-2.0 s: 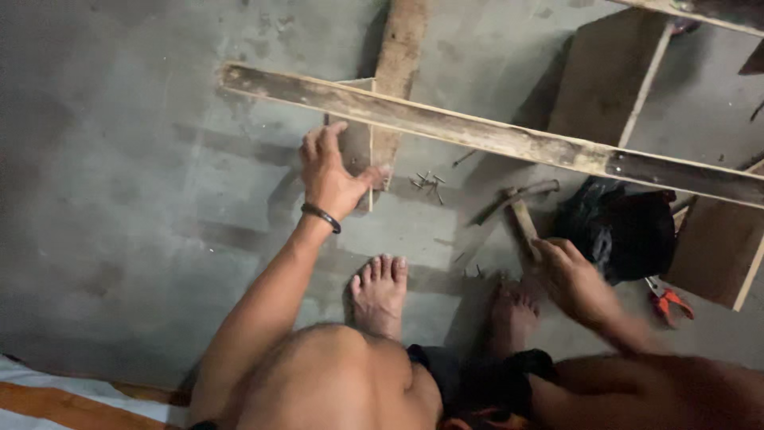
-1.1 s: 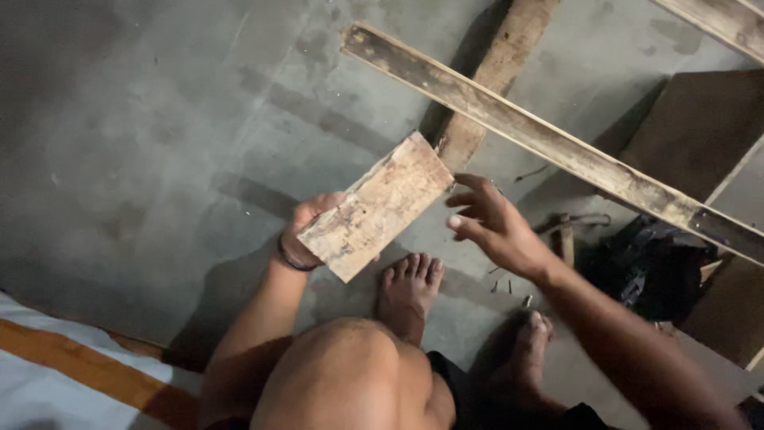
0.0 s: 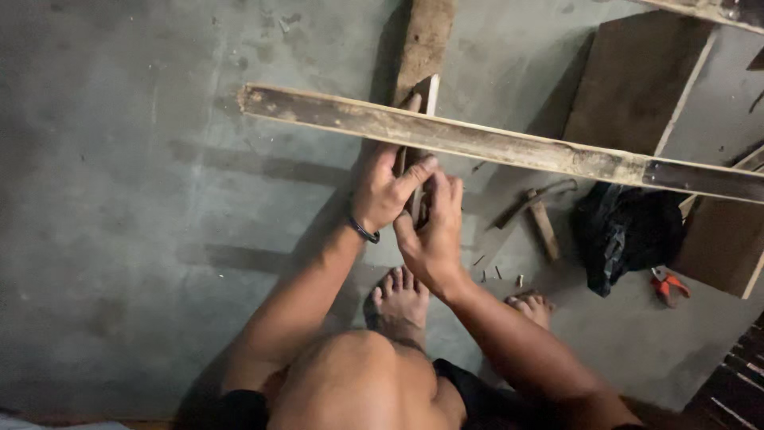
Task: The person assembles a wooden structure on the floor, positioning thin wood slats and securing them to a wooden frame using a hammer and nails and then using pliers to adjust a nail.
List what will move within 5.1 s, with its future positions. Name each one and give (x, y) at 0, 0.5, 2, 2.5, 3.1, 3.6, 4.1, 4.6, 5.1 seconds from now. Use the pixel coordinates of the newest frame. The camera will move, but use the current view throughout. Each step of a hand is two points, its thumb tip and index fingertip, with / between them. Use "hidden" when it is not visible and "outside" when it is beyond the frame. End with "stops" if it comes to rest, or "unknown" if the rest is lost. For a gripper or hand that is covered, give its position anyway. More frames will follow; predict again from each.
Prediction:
small pale wooden board: (418, 155) (420, 157) (404, 167) (349, 207) (286, 193) (134, 177) (106, 224) (119, 228) (64, 212)
thick brown wooden block: (424, 66) (424, 66) (424, 66) (418, 83) (437, 81) (410, 97) (396, 75) (406, 82) (404, 98)
left hand: (429, 160)/(415, 107) (441, 169)/(414, 82) (434, 168)/(438, 94) (351, 193)/(327, 122) (285, 188)/(240, 106) (119, 171)/(73, 131) (79, 226)/(77, 241) (96, 228)/(87, 249) (238, 170)/(238, 174)
right hand: (408, 212)/(426, 167) (405, 227)/(425, 179) (416, 204)/(439, 169) (389, 193)/(418, 145) (394, 188)/(434, 143) (416, 173)/(439, 153) (379, 134)/(410, 106) (382, 128)/(428, 107) (369, 144)/(418, 126)

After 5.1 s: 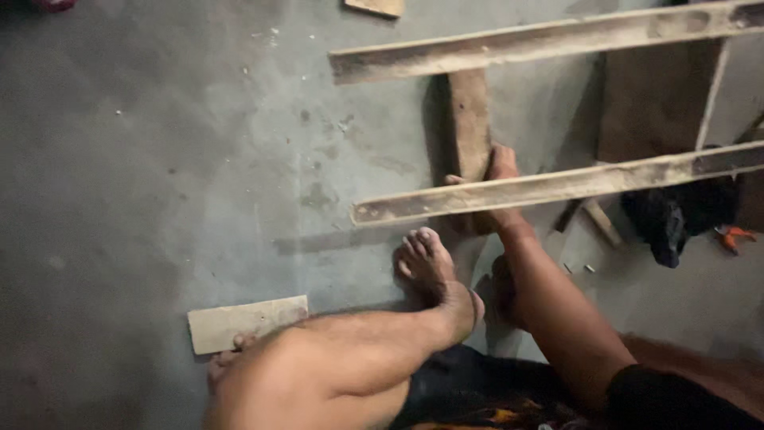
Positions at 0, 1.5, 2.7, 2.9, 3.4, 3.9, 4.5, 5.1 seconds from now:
small pale wooden board: (248, 324) outside (496, 277) (497, 265) (492, 236) (492, 227) (492, 233) (486, 221)
thick brown wooden block: (472, 134) (483, 131) (521, 140) stops
left hand: (350, 241)/(346, 242) (503, 232)/(501, 221) (500, 253)/(485, 248) (506, 246)/(490, 236) (511, 233)/(483, 230) (504, 209)/(482, 200) (509, 207)/(490, 184) (505, 206)/(480, 177)
right hand: (450, 181)/(486, 149) (474, 178)/(473, 162) (523, 184)/(510, 176) (511, 216)/(492, 195) (487, 285)/(493, 230) (481, 265)/(500, 215) (473, 263)/(501, 213) (471, 259)/(489, 213)

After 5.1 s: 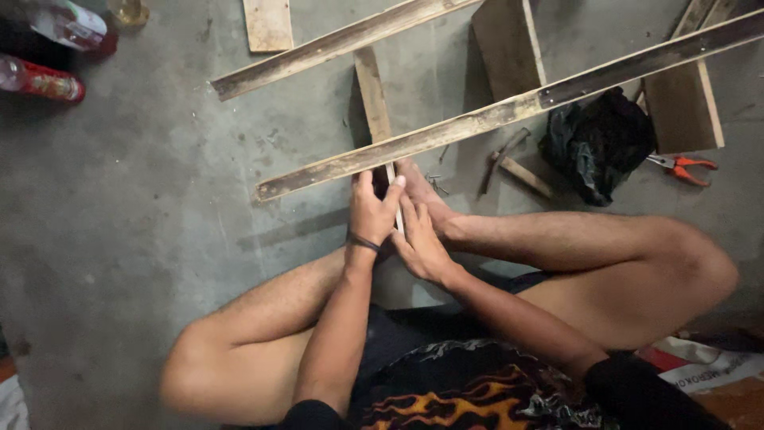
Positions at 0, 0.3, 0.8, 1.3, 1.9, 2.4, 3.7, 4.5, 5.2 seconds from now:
small pale wooden board: (395, 197) (395, 195) (399, 189) (415, 203) (439, 222) (428, 212) (411, 206) (399, 201) (401, 196)
thick brown wooden block: (376, 117) (376, 117) (374, 113) (376, 117) (396, 129) (387, 129) stops
left hand: (401, 178)/(379, 159) (392, 186)/(381, 171) (387, 194)/(386, 170) (397, 185)/(385, 163) (405, 194)/(391, 174) (404, 193)/(389, 173) (339, 170)/(332, 157) (353, 176)/(350, 159) (389, 181)/(372, 152)
right hand: (392, 234)/(404, 191) (391, 229)/(406, 186) (408, 226)/(413, 185) (431, 249)/(428, 211) (458, 270)/(446, 237) (445, 261)/(434, 221) (424, 261)/(418, 224) (406, 243)/(409, 198) (403, 245)/(402, 200)

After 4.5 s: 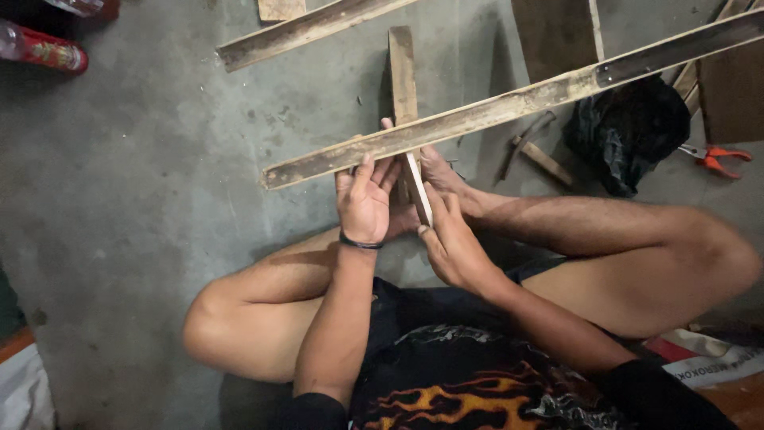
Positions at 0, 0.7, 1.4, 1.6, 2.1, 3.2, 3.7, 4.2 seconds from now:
small pale wooden board: (417, 185) (418, 180) (419, 180) (418, 183) (417, 188) (414, 185) (415, 203) (416, 189)
left hand: (368, 157)/(365, 139) (406, 163)/(388, 131) (398, 168)/(393, 145) (398, 171)/(391, 149) (372, 144)/(380, 127) (374, 141)/(382, 134) (373, 140)/(378, 132) (356, 144)/(368, 136)
right hand: (423, 230)/(427, 182) (419, 233)/(420, 184) (418, 228)/(422, 181) (413, 232)/(425, 180) (416, 240)/(422, 195) (417, 235)/(424, 189) (535, 131)/(528, 125) (403, 244)/(421, 185)

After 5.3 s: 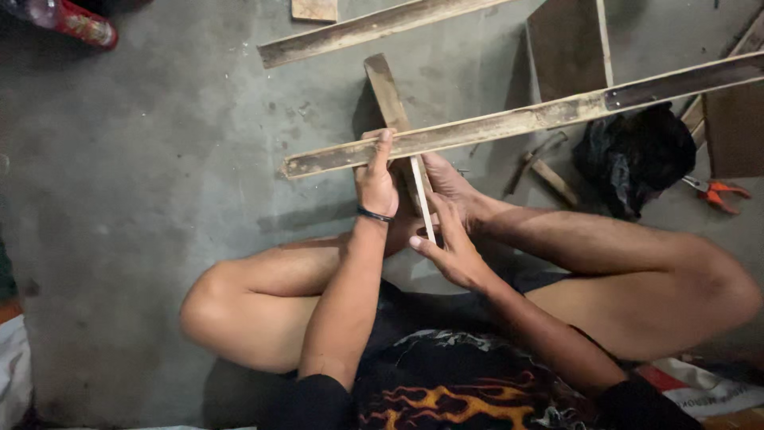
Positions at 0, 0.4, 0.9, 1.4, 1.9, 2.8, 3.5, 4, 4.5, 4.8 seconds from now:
small pale wooden board: (421, 197) (425, 197) (425, 198) (426, 210) (427, 214) (427, 197) stops
left hand: (382, 136)/(390, 134) (384, 137)/(397, 138) (383, 138)/(397, 139) (397, 153)/(391, 131) (416, 156)/(411, 132) (402, 156)/(412, 130) (413, 160)/(418, 138) (422, 168)/(419, 138) (422, 170)/(422, 142) (416, 176)/(407, 133)
right hand: (413, 242)/(427, 190) (418, 244)/(427, 194) (419, 247)/(430, 192) (448, 229)/(453, 193) (449, 226)/(452, 201) (435, 249)/(437, 206) (428, 249)/(433, 208) (428, 250)/(435, 205) (428, 248)/(429, 206) (434, 246)/(433, 211)

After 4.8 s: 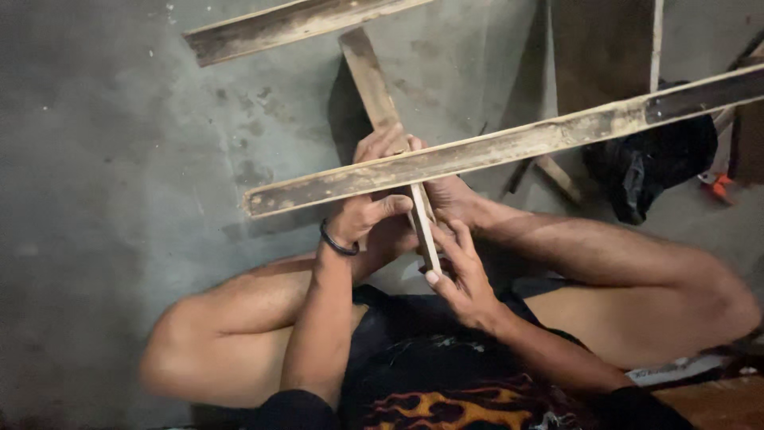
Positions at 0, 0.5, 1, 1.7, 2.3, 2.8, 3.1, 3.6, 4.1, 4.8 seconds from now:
small pale wooden board: (421, 217) (425, 219) (425, 218) (427, 216) (419, 239) (418, 233) (419, 236) (428, 240) (433, 241) (429, 232)
thick brown wooden block: (384, 119) (384, 127) (404, 124) stops
bamboo slat frame with wooden shelves: (640, 112) (640, 112) (640, 112) (640, 112) (640, 112) (620, 117) (618, 129) (631, 138) (675, 158) (671, 165)
left hand: (410, 201)/(398, 138) (393, 135)/(354, 80) (406, 136)/(381, 76) (356, 205)/(346, 154) (398, 175)/(392, 150) (395, 168)/(387, 147) (393, 170)/(383, 148) (404, 169)/(394, 146) (409, 173)/(403, 151) (389, 168)/(392, 151)
right hand: (429, 275)/(428, 225) (435, 273)/(426, 223) (434, 274)/(427, 222) (432, 273)/(429, 222) (478, 256)/(500, 205) outside outside outside outside (428, 307)/(454, 236)

